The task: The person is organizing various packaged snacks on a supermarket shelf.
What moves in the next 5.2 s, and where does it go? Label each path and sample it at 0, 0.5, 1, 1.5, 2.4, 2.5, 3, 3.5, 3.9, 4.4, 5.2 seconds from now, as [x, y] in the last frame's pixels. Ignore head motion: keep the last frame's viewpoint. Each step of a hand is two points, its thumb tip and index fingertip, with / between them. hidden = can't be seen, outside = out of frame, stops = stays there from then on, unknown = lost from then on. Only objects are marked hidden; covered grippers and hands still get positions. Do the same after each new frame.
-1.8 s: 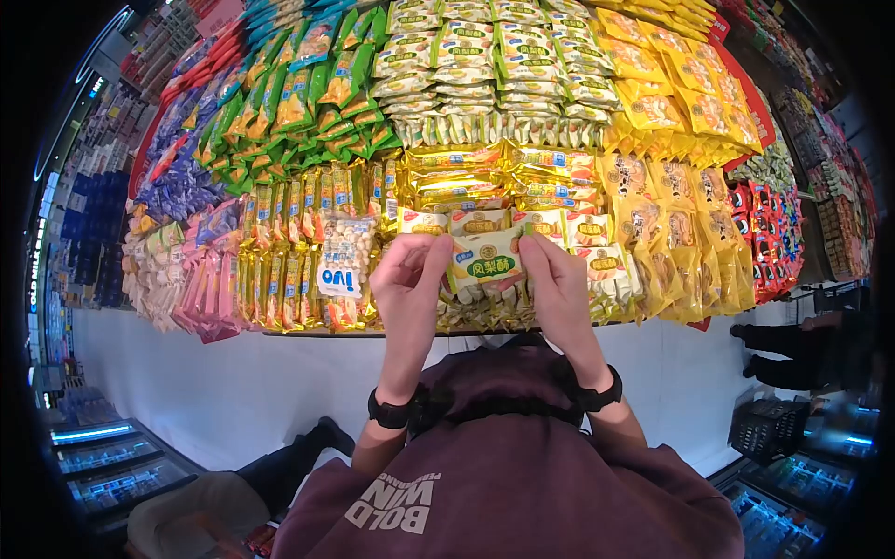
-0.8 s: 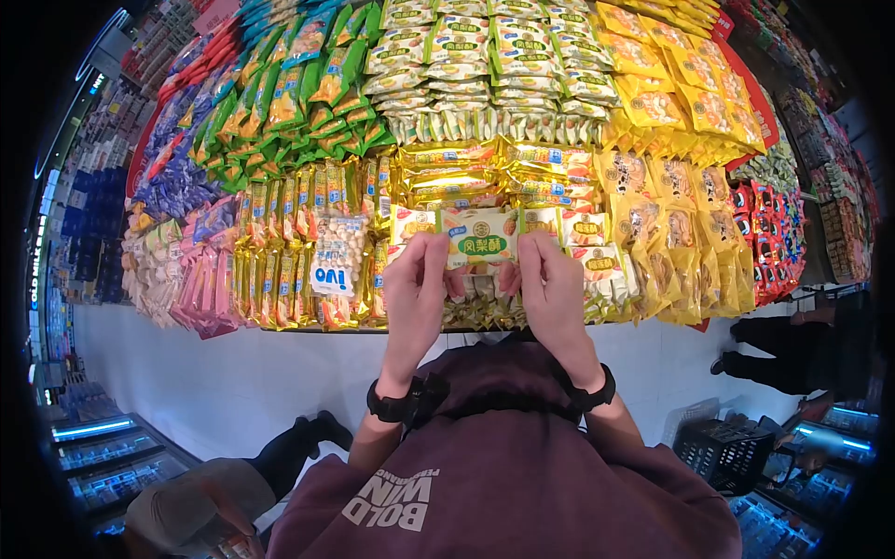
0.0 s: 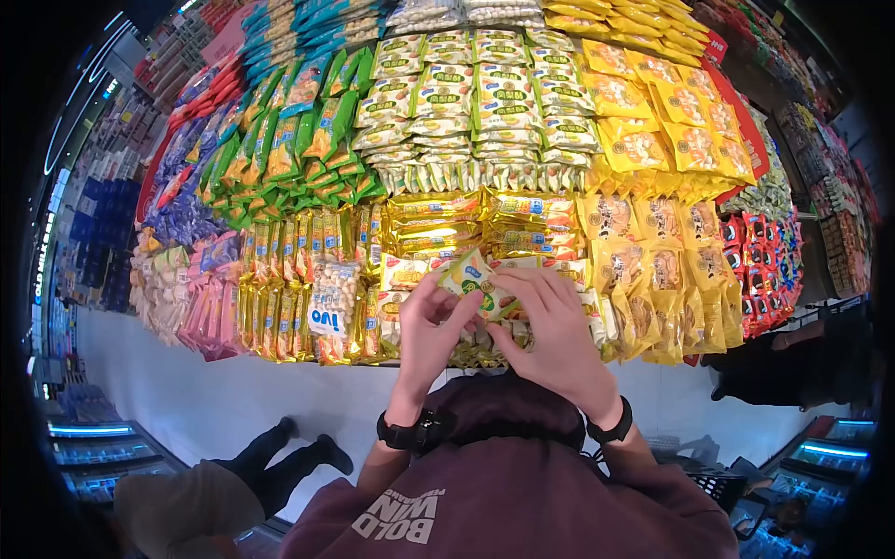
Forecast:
green and white pineapple cake packet: [478, 286] [563, 251] [579, 119] [568, 117] stops
left hand: [478, 298]/[469, 278] [537, 290]/[534, 271] [527, 293]/[528, 282] [541, 245]/[543, 226] [544, 132]/[543, 127] [540, 135]/[541, 131] [537, 131]/[545, 126] [542, 134]/[545, 127] [535, 87]/[519, 76] [526, 97]/[511, 91] [499, 140]/[495, 121]
right hand: [498, 322]/[500, 280] [586, 270]/[589, 232] [597, 131]/[596, 105] [588, 132]/[588, 117] [627, 139]/[618, 128] [625, 139]/[617, 127] [622, 132]/[612, 119] [622, 129]/[609, 110] [585, 87]/[584, 75] [560, 102]/[552, 81] [574, 131]/[571, 113]

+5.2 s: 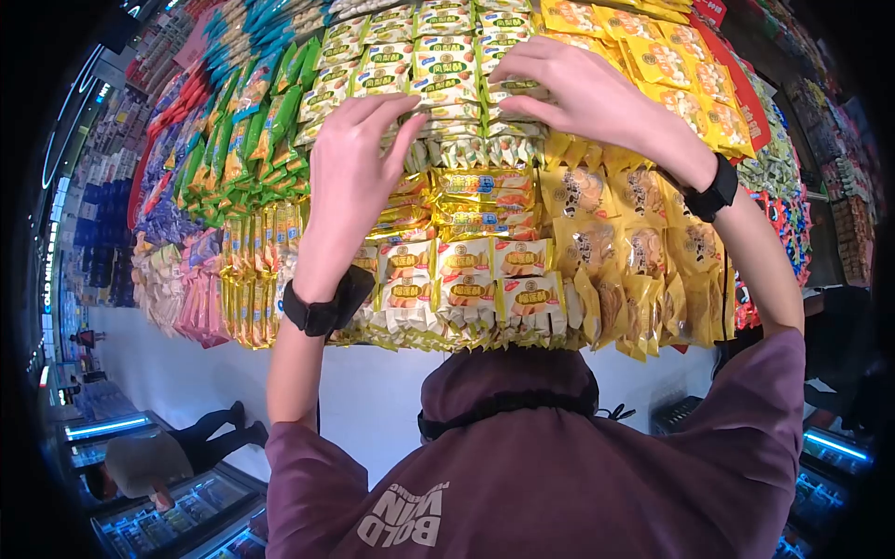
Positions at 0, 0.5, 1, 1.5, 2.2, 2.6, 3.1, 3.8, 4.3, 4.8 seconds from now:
clear ivo bag of mini biscuits: [290, 286] [290, 286] [290, 286] [295, 284] [327, 318] [339, 280] [396, 266] [435, 242] [457, 256] [444, 239]
left hand: [416, 122]/[410, 102] [365, 258]/[362, 241] [319, 288]/[306, 269] [314, 294]/[268, 270] [338, 340]/[305, 283] [337, 317]/[305, 264] [379, 264]/[369, 230] [426, 261]/[407, 223] [451, 279]/[436, 235] [450, 266]/[418, 224]
right hand: [507, 101]/[505, 80] [431, 219]/[420, 211] [417, 238]/[410, 222] [415, 312]/[413, 293] [326, 324]/[337, 268] [341, 284]/[355, 251] [406, 287]/[416, 242] [444, 260]/[453, 223] [468, 274]/[476, 220] [469, 263]/[492, 210]

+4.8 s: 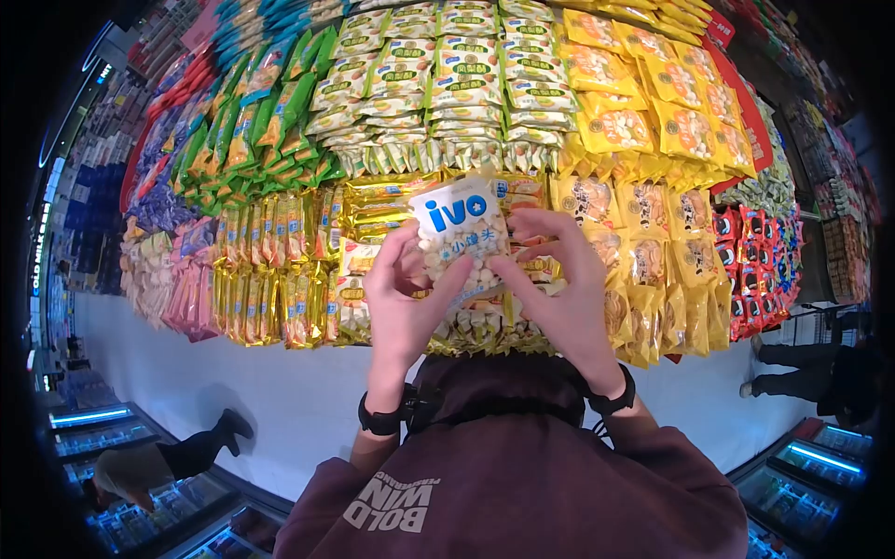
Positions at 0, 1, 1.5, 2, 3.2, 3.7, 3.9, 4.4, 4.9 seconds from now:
clear ivo bag of mini biscuits: [464, 240] [503, 234] [520, 231] [517, 232] [509, 233] [503, 232] [504, 230] [520, 225] [528, 237]
left hand: [467, 268]/[436, 223] [504, 273]/[469, 222] [497, 272]/[473, 213] [495, 281]/[474, 218] [487, 257]/[479, 221] [480, 257]/[470, 217] [485, 259]/[470, 214] [503, 272]/[493, 226] [506, 266]/[478, 210]
right hand: [490, 266]/[515, 214] [517, 253]/[520, 217] [524, 260]/[546, 207] [519, 273]/[539, 220] [537, 291]/[531, 235] [535, 291]/[528, 233] [537, 288]/[529, 232] [515, 306]/[534, 213] [534, 273]/[537, 222]

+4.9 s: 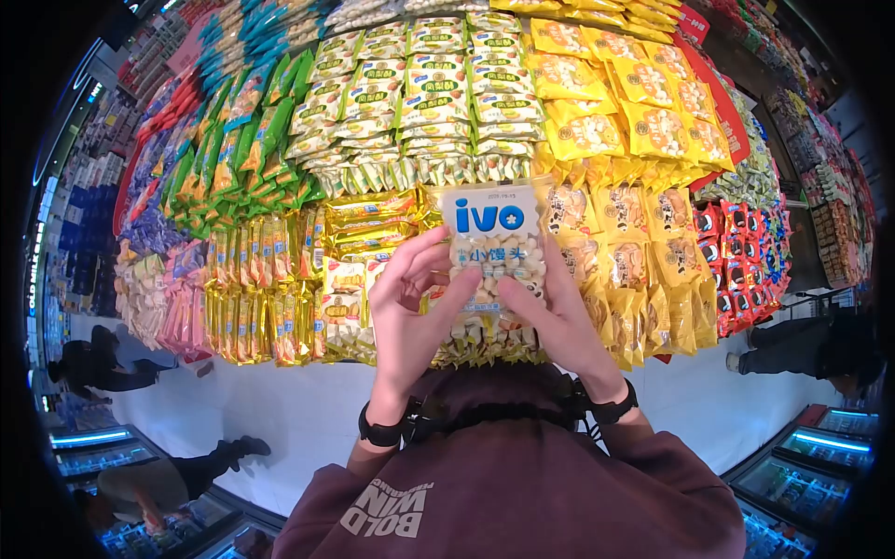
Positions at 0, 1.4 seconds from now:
clear ivo bag of mini biscuits: [492, 247] [472, 263]
left hand: [476, 277]/[445, 225] [468, 277]/[453, 251]
right hand: [502, 282]/[504, 233] [484, 294]/[481, 248]

